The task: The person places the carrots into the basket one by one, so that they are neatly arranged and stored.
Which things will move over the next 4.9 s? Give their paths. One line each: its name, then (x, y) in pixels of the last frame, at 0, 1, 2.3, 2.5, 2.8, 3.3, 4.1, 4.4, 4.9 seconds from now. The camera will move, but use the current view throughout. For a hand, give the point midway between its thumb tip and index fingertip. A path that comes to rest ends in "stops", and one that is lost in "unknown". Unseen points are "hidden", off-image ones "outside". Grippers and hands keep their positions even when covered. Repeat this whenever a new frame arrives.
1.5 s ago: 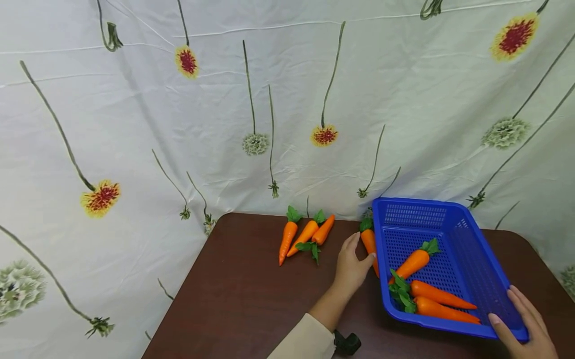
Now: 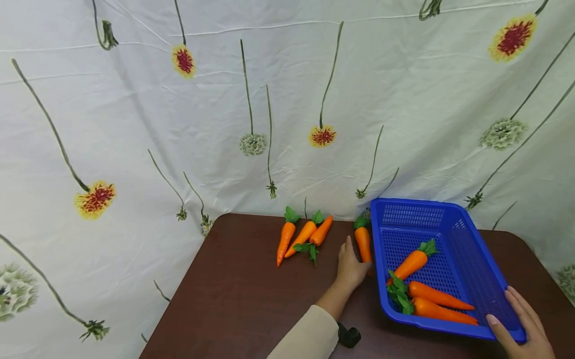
orange toy carrot with green leaves: (363, 243) (358, 237) (348, 223) (347, 219) (351, 213) (370, 211) (423, 245) (435, 265) (444, 285)
left hand: (347, 248) (337, 246) (325, 234) (323, 230) (326, 225) (343, 224) (388, 252) (398, 266) (405, 280)

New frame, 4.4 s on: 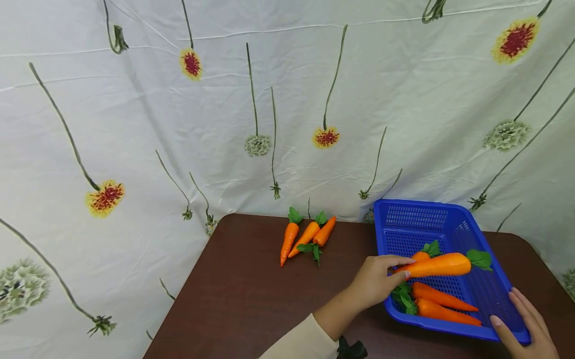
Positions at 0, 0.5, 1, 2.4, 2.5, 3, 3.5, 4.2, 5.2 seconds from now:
orange toy carrot with green leaves: (438, 265) (448, 285) (446, 300) stops
left hand: (401, 266) (409, 280) (412, 282) (350, 231) (342, 228) (306, 222) (283, 228) (269, 238) (271, 247)

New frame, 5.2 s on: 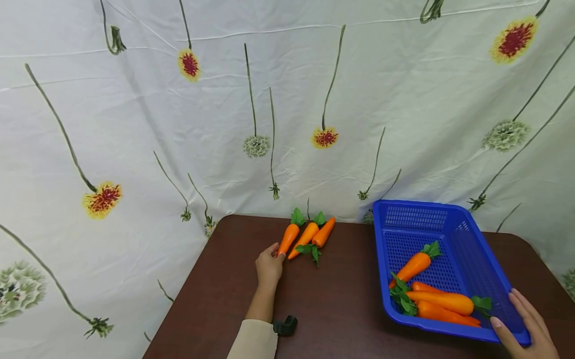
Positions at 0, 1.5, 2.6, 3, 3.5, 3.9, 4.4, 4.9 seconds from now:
orange toy carrot with green leaves: (288, 238) (310, 222) (377, 247) (409, 263) (441, 288) (445, 297) (421, 278) (421, 278)
left hand: (270, 248) (289, 233) (350, 254) (378, 265) (408, 287) (413, 294) (411, 284) (396, 269)

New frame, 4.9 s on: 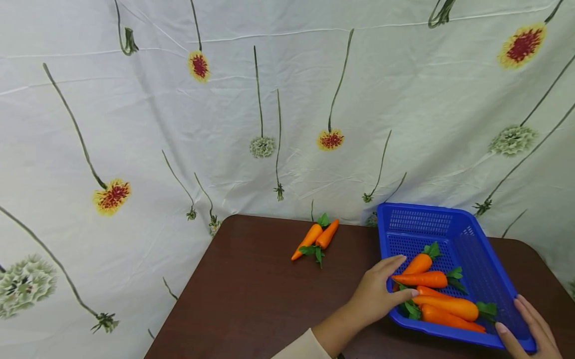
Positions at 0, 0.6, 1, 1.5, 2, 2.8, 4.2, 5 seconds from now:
orange toy carrot with green leaves: (311, 237) (311, 237) (311, 237) (311, 237) (311, 237) (309, 235) (302, 223) (328, 217)
left hand: (401, 272) (355, 241) (324, 229) (295, 228) (288, 238) (289, 247) (281, 233) (300, 226)

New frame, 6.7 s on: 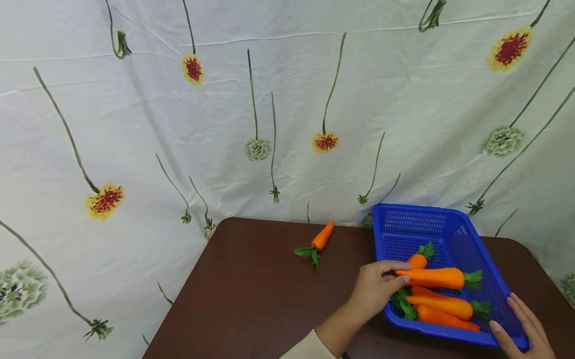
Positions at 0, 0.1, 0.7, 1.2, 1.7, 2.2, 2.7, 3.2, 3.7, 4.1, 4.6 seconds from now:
left hand: (400, 271) (402, 271) (395, 264) (390, 256) (365, 235) (332, 223) (314, 225) (306, 231) (305, 236) stops

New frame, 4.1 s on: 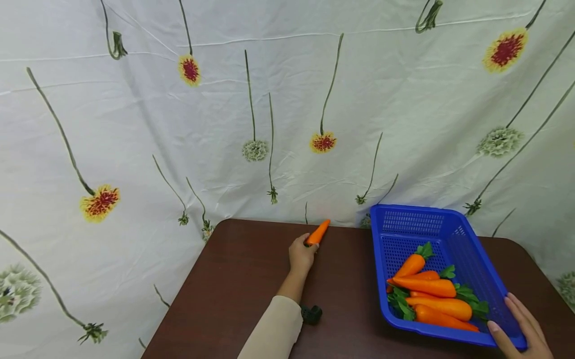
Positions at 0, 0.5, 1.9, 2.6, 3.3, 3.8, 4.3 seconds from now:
orange toy carrot with green leaves: (318, 234) (318, 233) (349, 214) (404, 248) (451, 295) (444, 304) (444, 304)
left hand: (302, 238) (301, 237) (327, 221) (376, 250) (417, 290) (414, 280) (394, 265)

